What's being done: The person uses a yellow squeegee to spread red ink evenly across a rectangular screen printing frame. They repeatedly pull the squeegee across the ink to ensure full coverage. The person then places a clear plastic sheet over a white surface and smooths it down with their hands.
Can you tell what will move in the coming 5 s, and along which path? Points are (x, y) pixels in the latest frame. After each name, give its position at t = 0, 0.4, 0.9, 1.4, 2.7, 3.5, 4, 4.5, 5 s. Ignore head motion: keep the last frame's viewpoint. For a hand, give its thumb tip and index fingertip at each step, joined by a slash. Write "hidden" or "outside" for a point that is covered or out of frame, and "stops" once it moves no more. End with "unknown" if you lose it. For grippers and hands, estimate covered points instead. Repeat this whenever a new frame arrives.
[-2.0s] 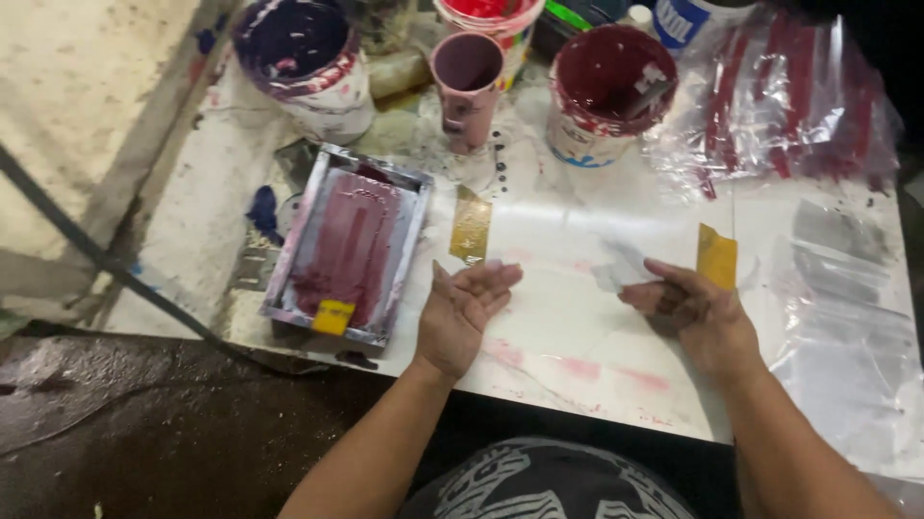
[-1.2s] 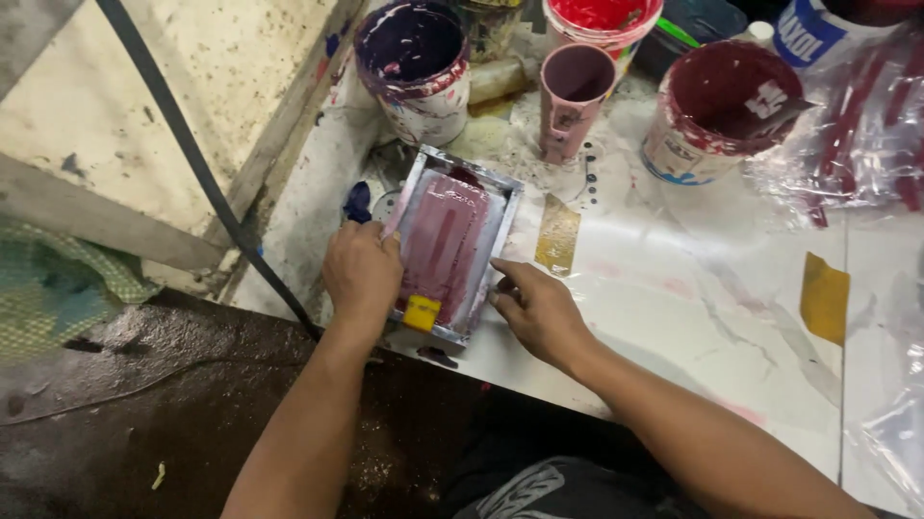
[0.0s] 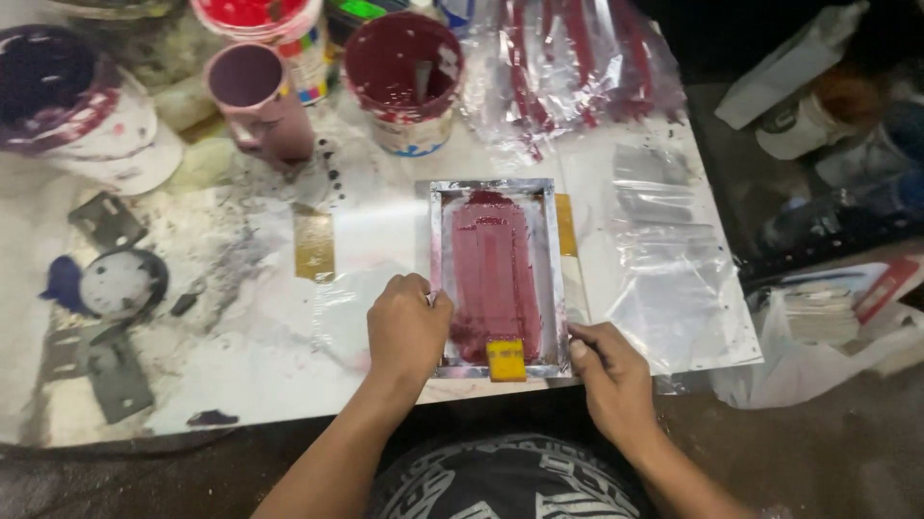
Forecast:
rectangular screen printing frame with red ink: (498, 278) (494, 271) (491, 283) (522, 276) (557, 295) (548, 307) stops
small yellow squeegee: (507, 360) (510, 348) (504, 364) (538, 355) (574, 371) (563, 386) stops
left hand: (435, 297)/(428, 296) (440, 293)/(425, 294) (434, 308)/(421, 308) (469, 300)/(456, 298) (498, 311)/(491, 324) (488, 327)/(478, 325) stops
right hand: (578, 345)/(566, 326) (626, 297)/(618, 269) (631, 245)/(618, 222) (627, 313)/(617, 294) (636, 382)/(632, 341) (621, 400)/(621, 354) stops

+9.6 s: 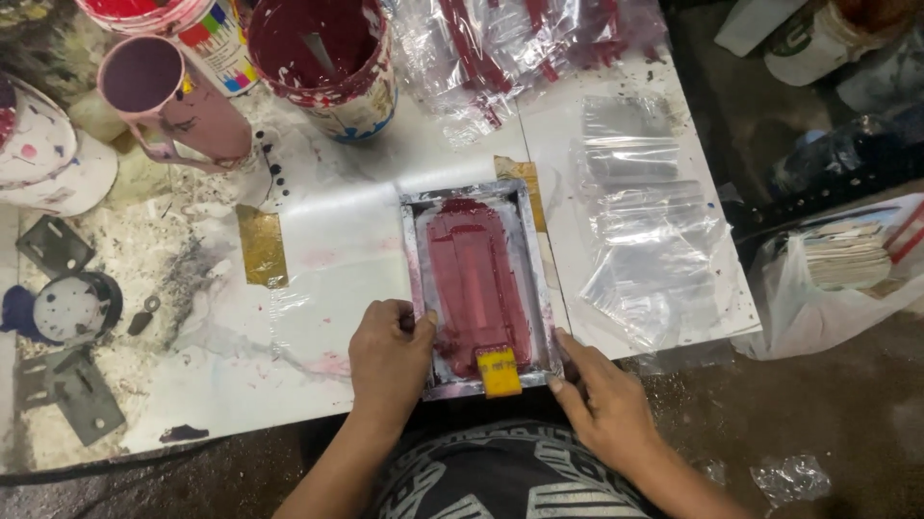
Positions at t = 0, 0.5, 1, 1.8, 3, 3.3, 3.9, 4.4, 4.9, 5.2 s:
small yellow squeegee: (500, 373) (500, 373) (499, 370) (489, 363) (490, 349) (484, 307) (471, 226) (466, 240) (468, 228) (485, 364)
left hand: (428, 317)/(414, 317) (432, 321)/(419, 283) (457, 398)/(420, 275) (454, 397)/(422, 279) (444, 400)/(417, 286) (445, 398)/(420, 288) (444, 400)/(418, 287) (443, 401)/(415, 289) (447, 398)/(419, 286) (454, 400)/(423, 280)
right hand: (555, 382)/(561, 330) (543, 368)/(546, 337) (543, 356)/(546, 336) (494, 383)/(484, 369) (495, 374)/(495, 367) (513, 309)/(505, 298) (461, 224)/(463, 227) (453, 236)/(462, 237) (468, 232)/(471, 226) (496, 375)/(481, 364)

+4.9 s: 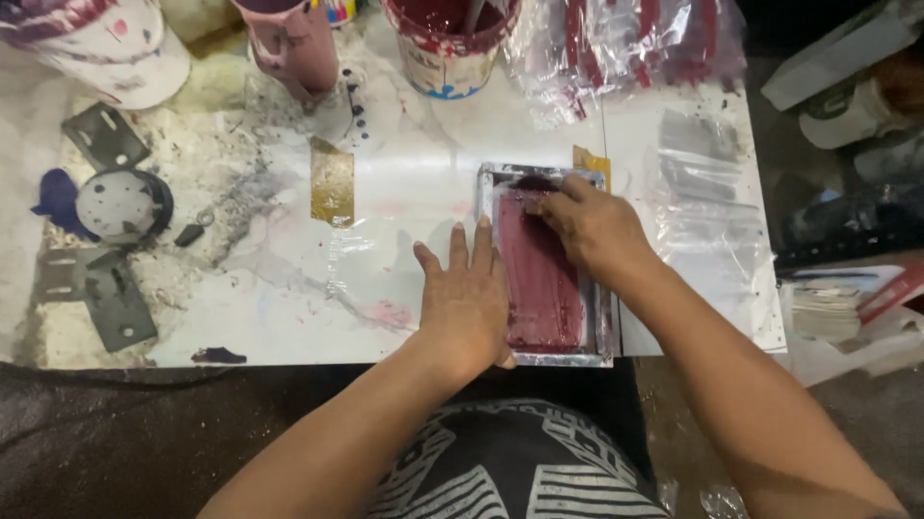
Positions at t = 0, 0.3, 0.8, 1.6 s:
small yellow squeegee: (539, 209) (537, 341) (537, 236) (540, 183)
right hand: (545, 212)/(546, 207) (553, 352)/(539, 339) (539, 230)/(543, 230) (543, 180)/(540, 181)

